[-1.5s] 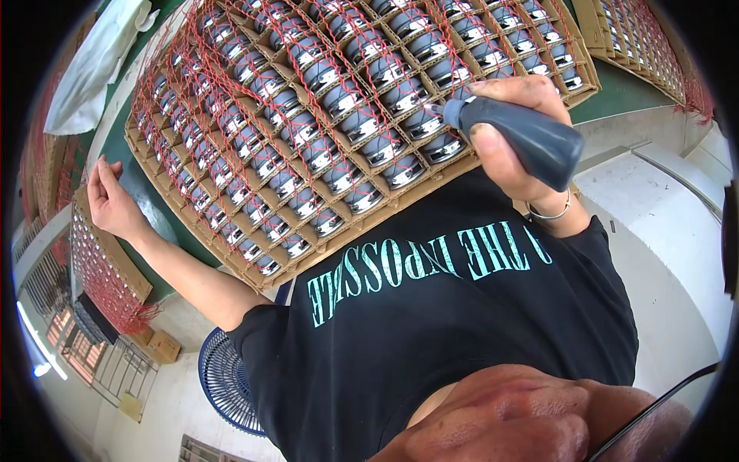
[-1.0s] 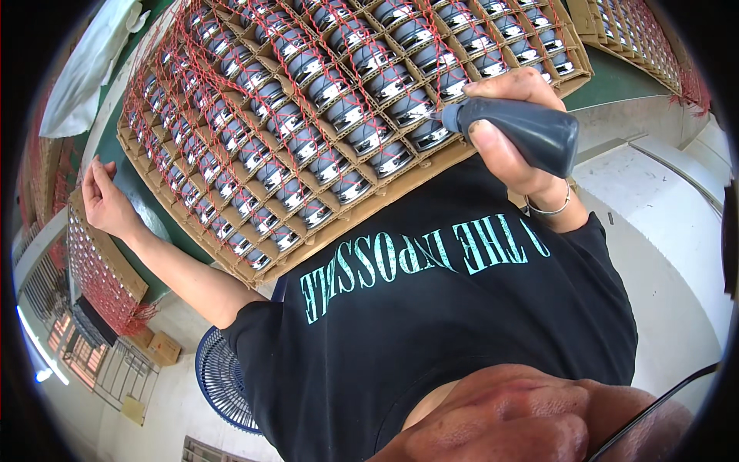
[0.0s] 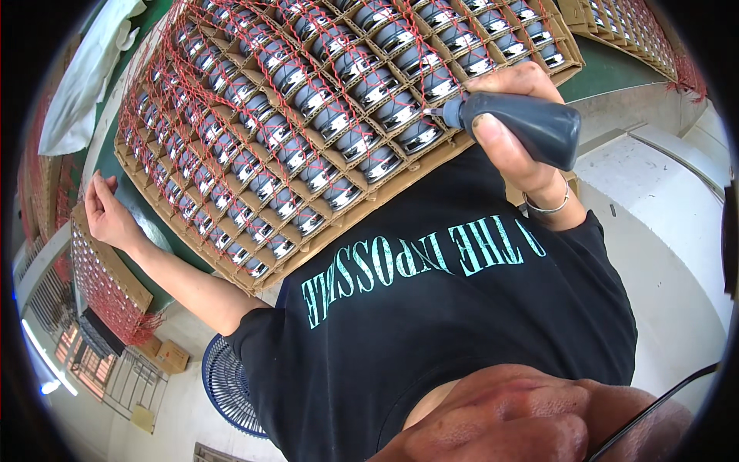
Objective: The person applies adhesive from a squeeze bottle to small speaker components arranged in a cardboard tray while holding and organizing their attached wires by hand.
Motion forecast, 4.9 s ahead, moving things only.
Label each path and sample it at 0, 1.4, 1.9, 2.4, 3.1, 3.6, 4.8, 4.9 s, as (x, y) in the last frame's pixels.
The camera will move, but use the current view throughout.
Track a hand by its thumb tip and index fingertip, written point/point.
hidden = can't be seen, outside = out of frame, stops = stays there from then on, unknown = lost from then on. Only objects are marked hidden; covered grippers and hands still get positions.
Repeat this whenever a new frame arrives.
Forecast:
dark glue squeeze bottle: (517, 125) (520, 127) (517, 115) (517, 121) (522, 145) (520, 142) (525, 138) (525, 135)
right hand: (464, 120)/(468, 101) (460, 121)/(466, 105) (464, 111)/(468, 94) (464, 116)/(469, 103) (474, 141)/(473, 125) (471, 139)/(471, 122) (480, 129)/(479, 117) (478, 128)/(478, 115)

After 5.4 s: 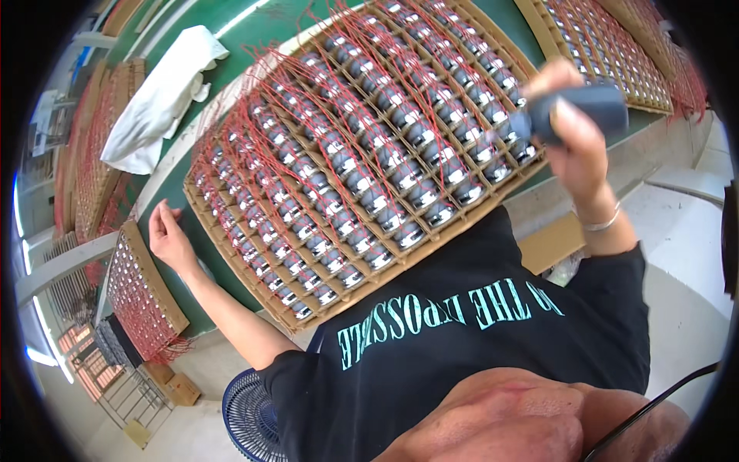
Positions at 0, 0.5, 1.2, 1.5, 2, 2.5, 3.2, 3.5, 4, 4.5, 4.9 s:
dark glue squeeze bottle: (569, 114) outside outside outside outside outside outside outside outside outside outside
bunch of red twisted speaker wires: (375, 40) (375, 40) (352, 23) stops
left hand: (160, 205)/(163, 198) (155, 217)/(160, 210) (308, 42)/(323, 28) (283, 65)/(297, 46) (218, 107)/(225, 84) (164, 212)/(160, 203) (164, 215)/(161, 208) (157, 164)/(156, 152) (332, 20)/(343, 11) (318, 25)/(332, 13) (328, 16)/(332, 6)
right hand: (538, 107)/(520, 94) outside outside outside (345, 13)/(358, 13) (348, 11)/(361, 11) (347, 11)/(360, 10) outside outside outside outside

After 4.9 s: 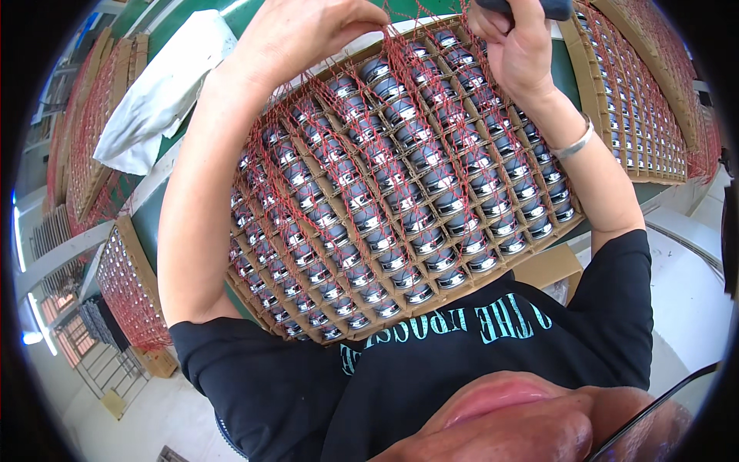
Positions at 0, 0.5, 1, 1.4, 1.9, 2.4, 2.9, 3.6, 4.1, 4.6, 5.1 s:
dark glue squeeze bottle: (517, 5) (474, 6) (446, 22) (443, 21) (455, 17) (462, 40) (462, 42) (461, 42) (475, 49) stops
left hand: (367, 30)/(374, 18) (299, 51)/(322, 33) (274, 74)/(295, 54) (277, 70)/(294, 52) (283, 55)/(300, 37) (179, 162)/(178, 144) (151, 207)/(150, 198) stops
right hand: outside/(487, 1) outside/(469, 4) (404, 25)/(417, 26) (399, 31)/(413, 32) (416, 14)/(427, 17) (417, 45)/(427, 46) (413, 50)/(427, 50) (415, 47)/(428, 47) (426, 61)/(441, 57) (422, 72)/(437, 64) (423, 70)/(438, 61)

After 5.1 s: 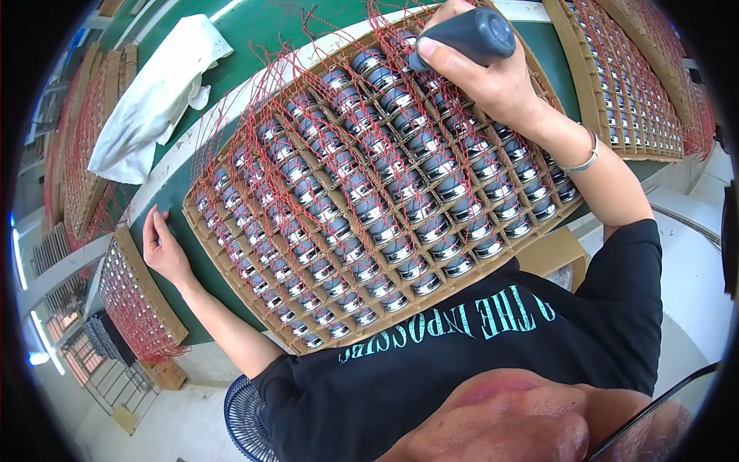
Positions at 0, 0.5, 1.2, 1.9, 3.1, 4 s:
dark glue squeeze bottle: (465, 38) (480, 50) (468, 54) (480, 59) (505, 73) (497, 82)
right hand: (417, 56)/(431, 47) (435, 66)/(444, 63) (418, 69)/(435, 69) (427, 73)/(444, 68) (457, 75)/(463, 71) (450, 90)/(459, 86)

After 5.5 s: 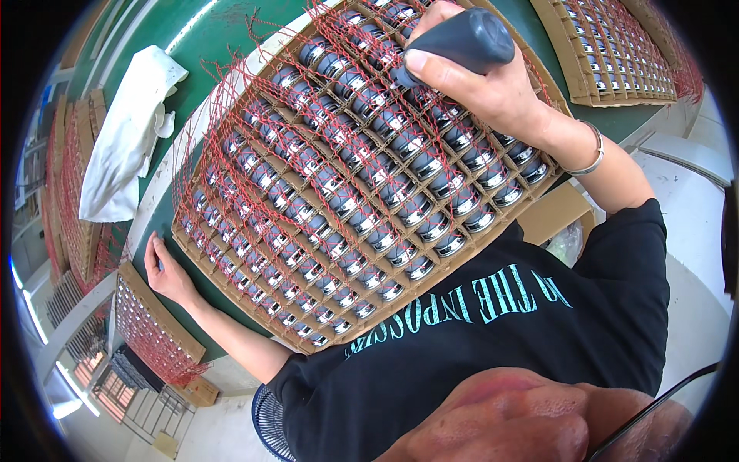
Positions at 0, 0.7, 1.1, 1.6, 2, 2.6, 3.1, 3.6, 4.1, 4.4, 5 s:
dark glue squeeze bottle: (458, 45) (459, 44) (482, 53) (476, 70) (473, 68) (482, 58) (476, 63) (479, 62) (494, 73) (501, 104) (498, 104)
right hand: (407, 68)/(424, 60) (403, 69)/(422, 62) (427, 68)/(434, 59) (420, 95)/(431, 84) (420, 90)/(429, 82) (433, 75)/(443, 72) (422, 87)/(436, 78) (427, 86)/(440, 76) (447, 90)/(448, 76) (463, 117)/(456, 101) (458, 118)/(452, 102)

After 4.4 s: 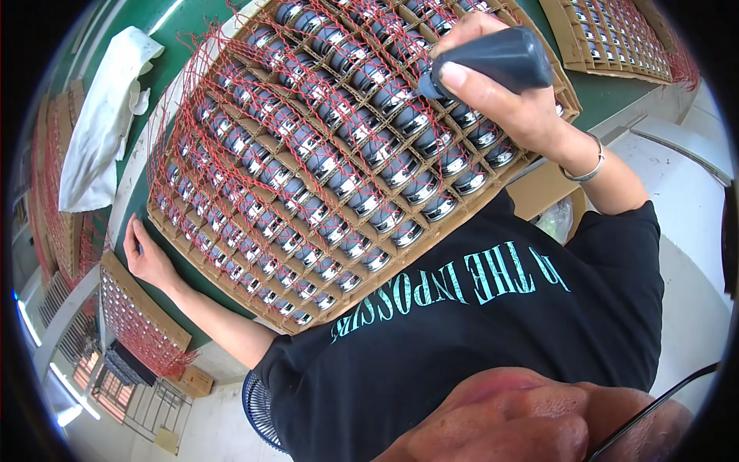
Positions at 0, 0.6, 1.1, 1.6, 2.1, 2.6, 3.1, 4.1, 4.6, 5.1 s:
dark glue squeeze bottle: (491, 64) (488, 63) (489, 64) (501, 57) (493, 60) (496, 59) (516, 94) (506, 92) (534, 95) (522, 97)
right hand: (451, 75)/(442, 61) (446, 77)/(439, 62) (448, 80)/(442, 63) (460, 61)/(453, 56) (452, 69)/(447, 61) (455, 66)/(450, 62) (484, 101)/(471, 85) (467, 102)/(459, 86) (498, 92)/(488, 81) (485, 97)/(477, 84)

